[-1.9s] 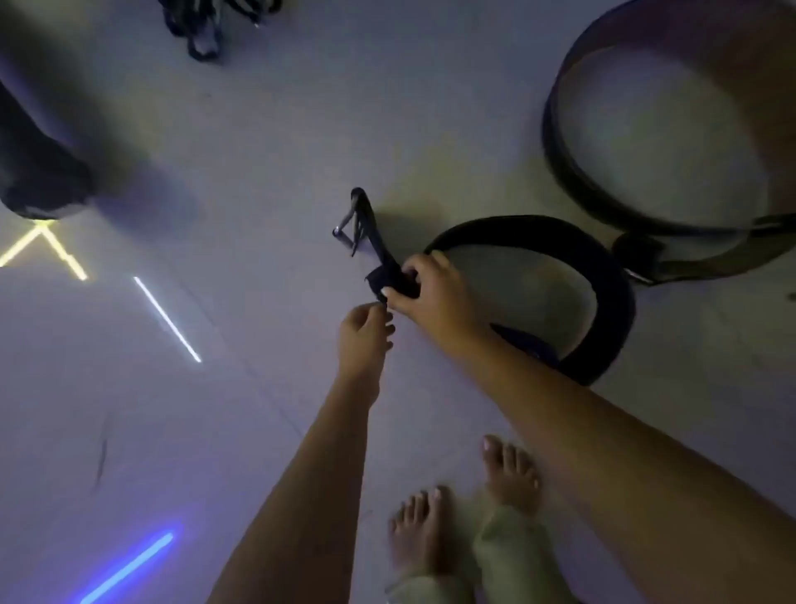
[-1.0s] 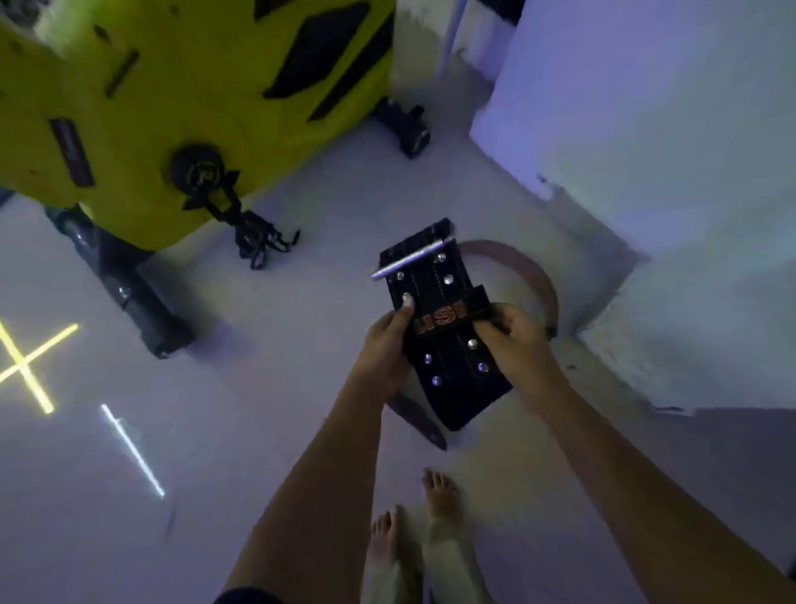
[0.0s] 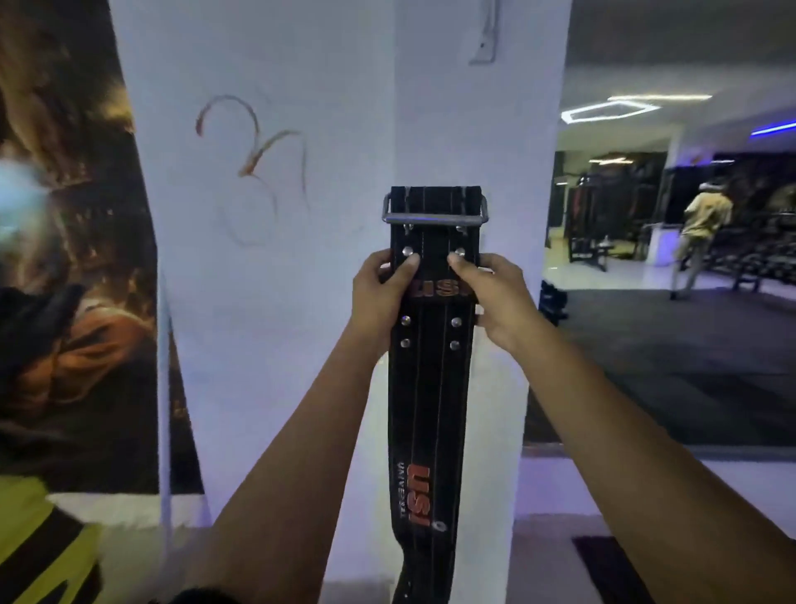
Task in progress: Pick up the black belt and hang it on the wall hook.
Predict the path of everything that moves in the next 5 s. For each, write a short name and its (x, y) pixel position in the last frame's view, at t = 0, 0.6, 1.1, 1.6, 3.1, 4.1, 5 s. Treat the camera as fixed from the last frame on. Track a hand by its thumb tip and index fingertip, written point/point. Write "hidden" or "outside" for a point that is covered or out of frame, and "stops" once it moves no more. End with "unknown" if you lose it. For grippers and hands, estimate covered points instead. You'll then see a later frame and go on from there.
black USI weightlifting belt: (429, 430) (482, 329) (487, 303) (494, 272) (506, 276) (498, 278) (483, 276)
left hand: (417, 262)/(413, 256) (508, 158)/(495, 164) (498, 165)/(500, 154) (503, 219)/(505, 206) (523, 58)/(523, 78) (518, 60)/(517, 73) (491, 83)/(490, 99)
right hand: (446, 254)/(452, 260) (523, 172)/(528, 170) (523, 128)/(524, 138) (539, 72)/(547, 75) (553, 64)/(552, 66) (533, 249)/(534, 228) (541, 55)/(543, 45)

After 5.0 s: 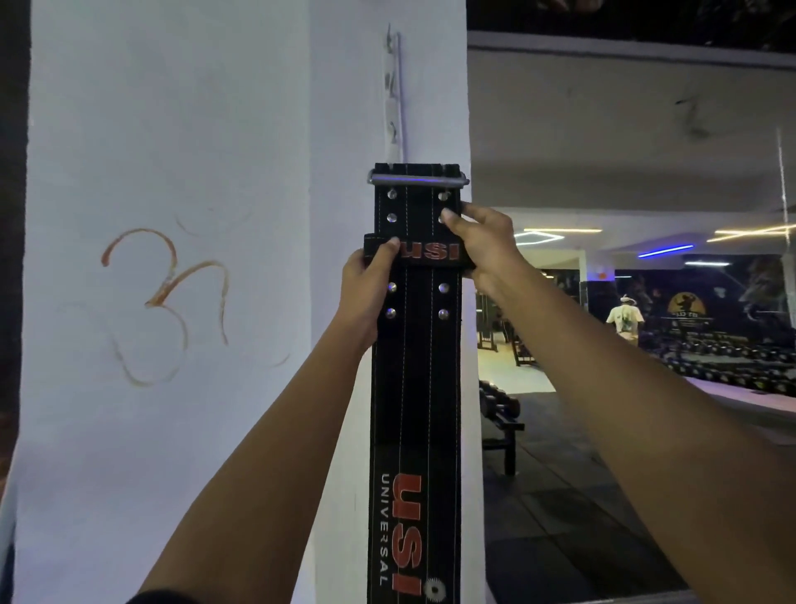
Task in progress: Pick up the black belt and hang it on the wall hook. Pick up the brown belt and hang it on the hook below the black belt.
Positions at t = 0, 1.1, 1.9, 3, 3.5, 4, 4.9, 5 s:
black USI weightlifting belt: (418, 417) (433, 376) (409, 351) (401, 455) stops
left hand: (395, 237)/(399, 248) (362, 167)/(370, 178) (369, 175)/(380, 187) (363, 426)/(370, 424) outside outside outside outside
right hand: (442, 214)/(444, 205) (436, 161)/(426, 171) (424, 178)/(419, 187) (460, 416)/(456, 415) outside outside outside outside

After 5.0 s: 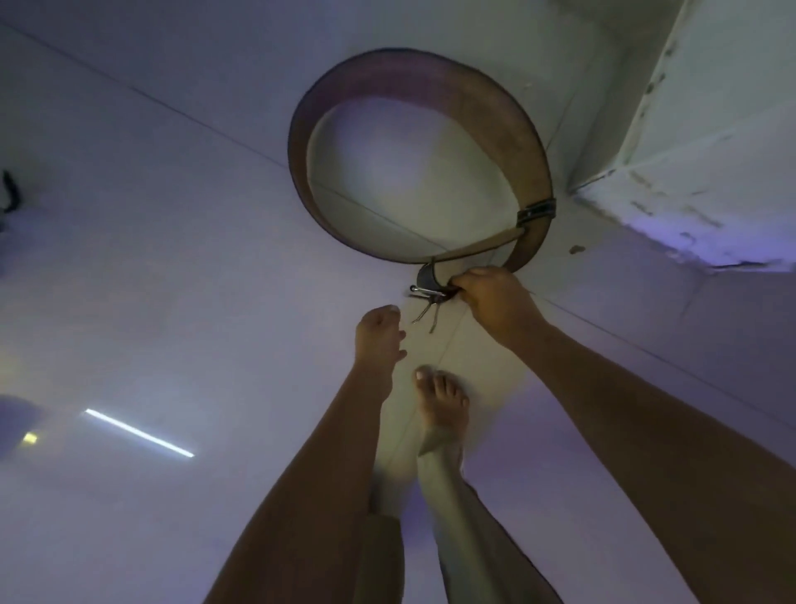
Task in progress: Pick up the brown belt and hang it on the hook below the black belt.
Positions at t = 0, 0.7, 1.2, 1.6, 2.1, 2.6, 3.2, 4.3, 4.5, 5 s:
brown and black Rishi Fitness belt: (417, 75) (471, 188) hidden hidden hidden hidden hidden hidden hidden hidden

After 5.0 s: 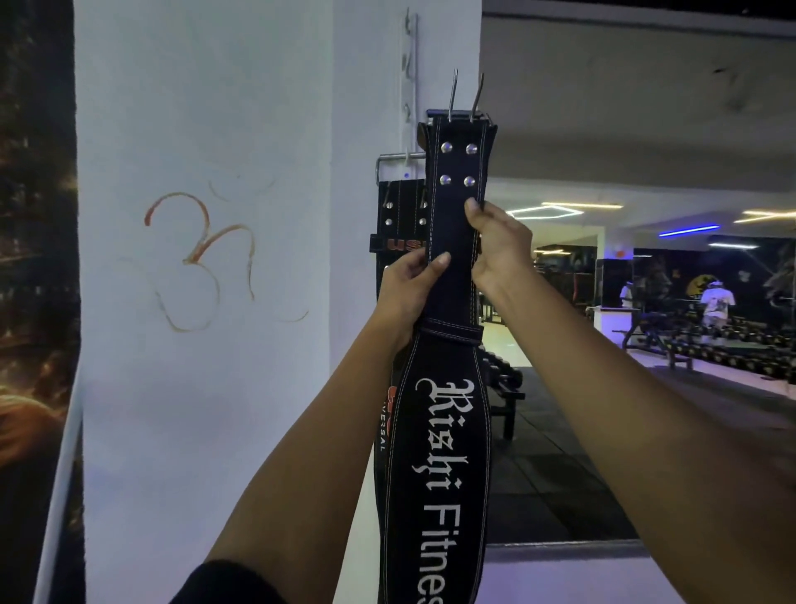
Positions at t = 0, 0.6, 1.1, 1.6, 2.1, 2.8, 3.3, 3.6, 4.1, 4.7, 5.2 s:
brown and black Rishi Fitness belt: (438, 417) (449, 420) (444, 406) (436, 398) (439, 418) (417, 442) (415, 432) (408, 389) (410, 332) (417, 300) (410, 299)
left hand: (446, 258)/(452, 251) (444, 208)/(454, 203) (424, 198)/(433, 193) (425, 198)/(432, 197) (423, 217)/(430, 215) (402, 191)/(421, 206) (389, 189)/(404, 196) (394, 163)/(402, 170) (390, 146)/(396, 159) (389, 109)/(389, 124) (391, 117)/(386, 132)
right hand: (458, 207)/(458, 202) (459, 296)/(458, 291) (459, 361)/(457, 356) (451, 349)/(460, 332) (446, 281)/(444, 268) (435, 223)/(428, 206) (432, 177)/(425, 187) (432, 159)/(421, 169) (418, 145)/(427, 159) (424, 111)/(437, 122) (419, 120)/(431, 124)

